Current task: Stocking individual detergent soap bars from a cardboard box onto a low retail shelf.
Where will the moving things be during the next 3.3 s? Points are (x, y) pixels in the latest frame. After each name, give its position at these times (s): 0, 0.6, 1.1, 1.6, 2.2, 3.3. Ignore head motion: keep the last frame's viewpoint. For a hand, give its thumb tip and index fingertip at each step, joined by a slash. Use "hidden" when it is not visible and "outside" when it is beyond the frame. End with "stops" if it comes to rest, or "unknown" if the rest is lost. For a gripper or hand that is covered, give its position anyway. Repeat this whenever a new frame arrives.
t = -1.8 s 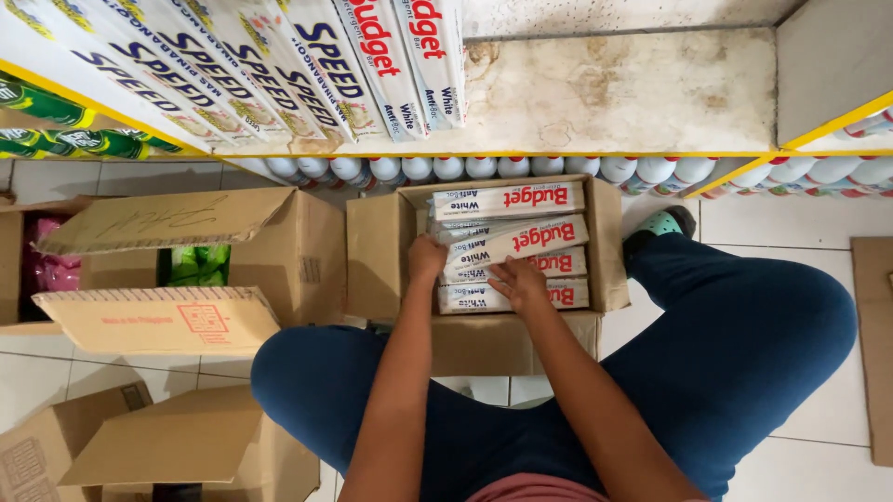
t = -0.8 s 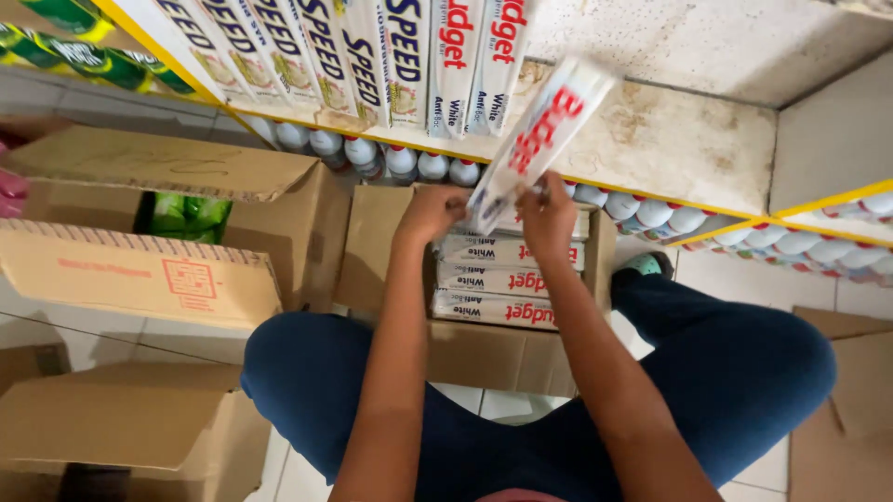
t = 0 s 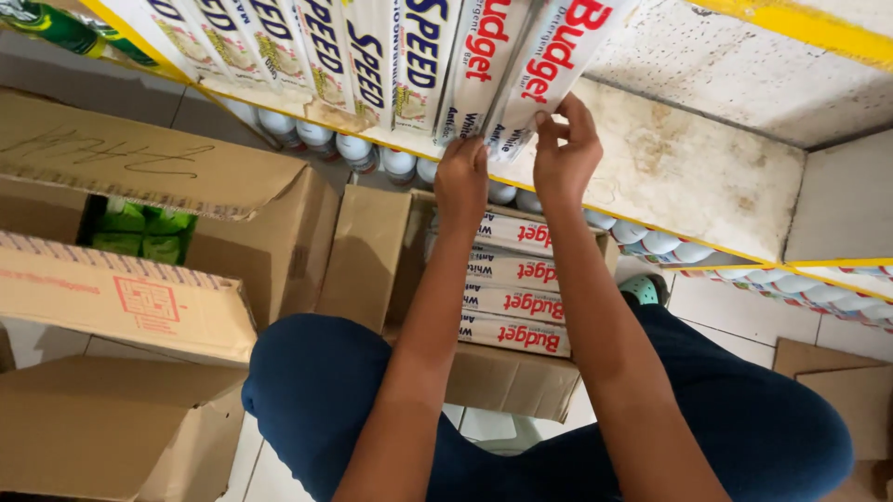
white Budget detergent bar: (548, 70) (540, 67) (534, 73) (524, 76) stops
white Budget detergent bar: (513, 269) (513, 269) (513, 269) (513, 269) (513, 278) (517, 292)
left hand: (485, 149)/(482, 137) (481, 147)/(477, 144) (482, 145)/(475, 141) (464, 199)/(464, 196) (452, 230)/(446, 220) (443, 335)/(440, 322)
right hand: (541, 117)/(553, 92) (535, 111)/(548, 106) (536, 107)/(550, 106) (558, 227)/(559, 218) (525, 284)/(525, 267) (516, 316)/(522, 308)

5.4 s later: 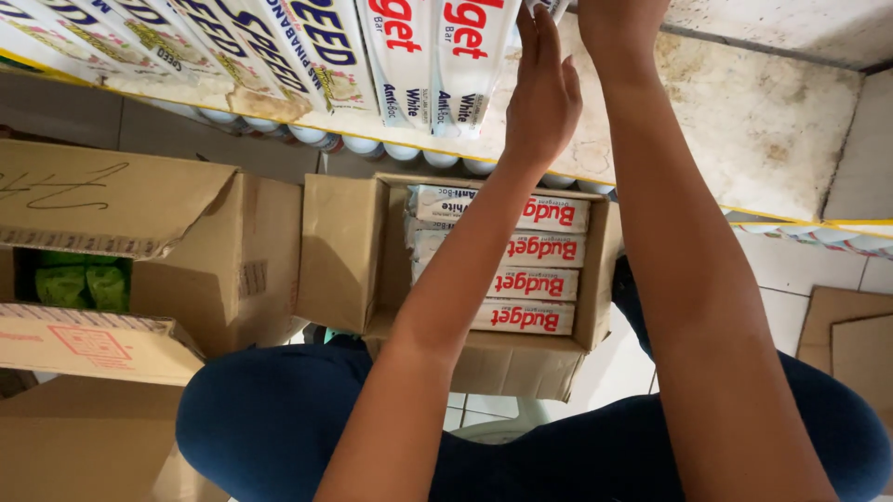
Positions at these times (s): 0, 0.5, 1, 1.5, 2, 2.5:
white Budget detergent bar: (547, 7) (559, 16) (580, 31) stops
white Budget detergent bar: (523, 248) (523, 248) (523, 248) (512, 243) (520, 228) (488, 280)
left hand: (570, 60)/(538, 4) (573, 75)/(556, 19) (524, 215)/(519, 218) (442, 220)/(430, 197) (445, 228)/(442, 225) (420, 352)/(423, 345)

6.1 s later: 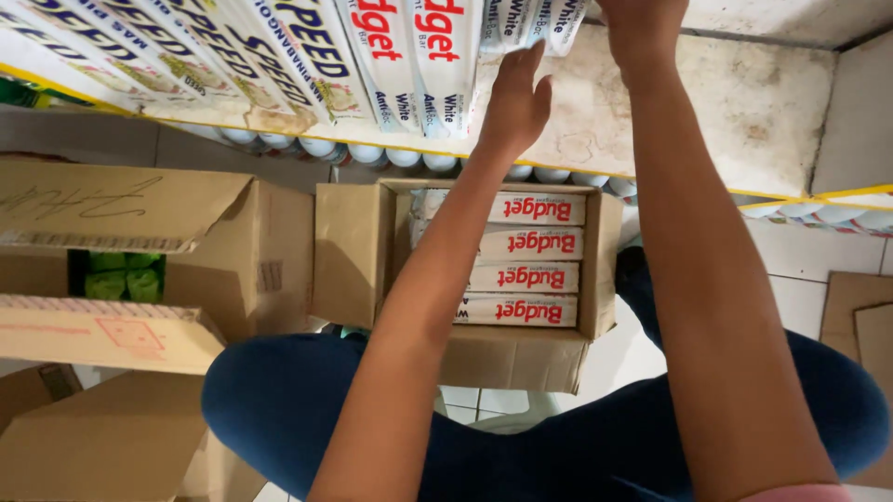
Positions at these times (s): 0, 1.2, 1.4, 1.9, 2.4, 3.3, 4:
white Budget detergent bar: (513, 244) (506, 239) (505, 245) (499, 269) (514, 230) (546, 21) (524, 25)
left hand: (546, 81)/(535, 35) (430, 245)/(420, 234) (433, 246)/(423, 242) (433, 295)/(427, 295) (437, 313)/(441, 300) (524, 91)/(495, 54) (523, 83)/(489, 48)

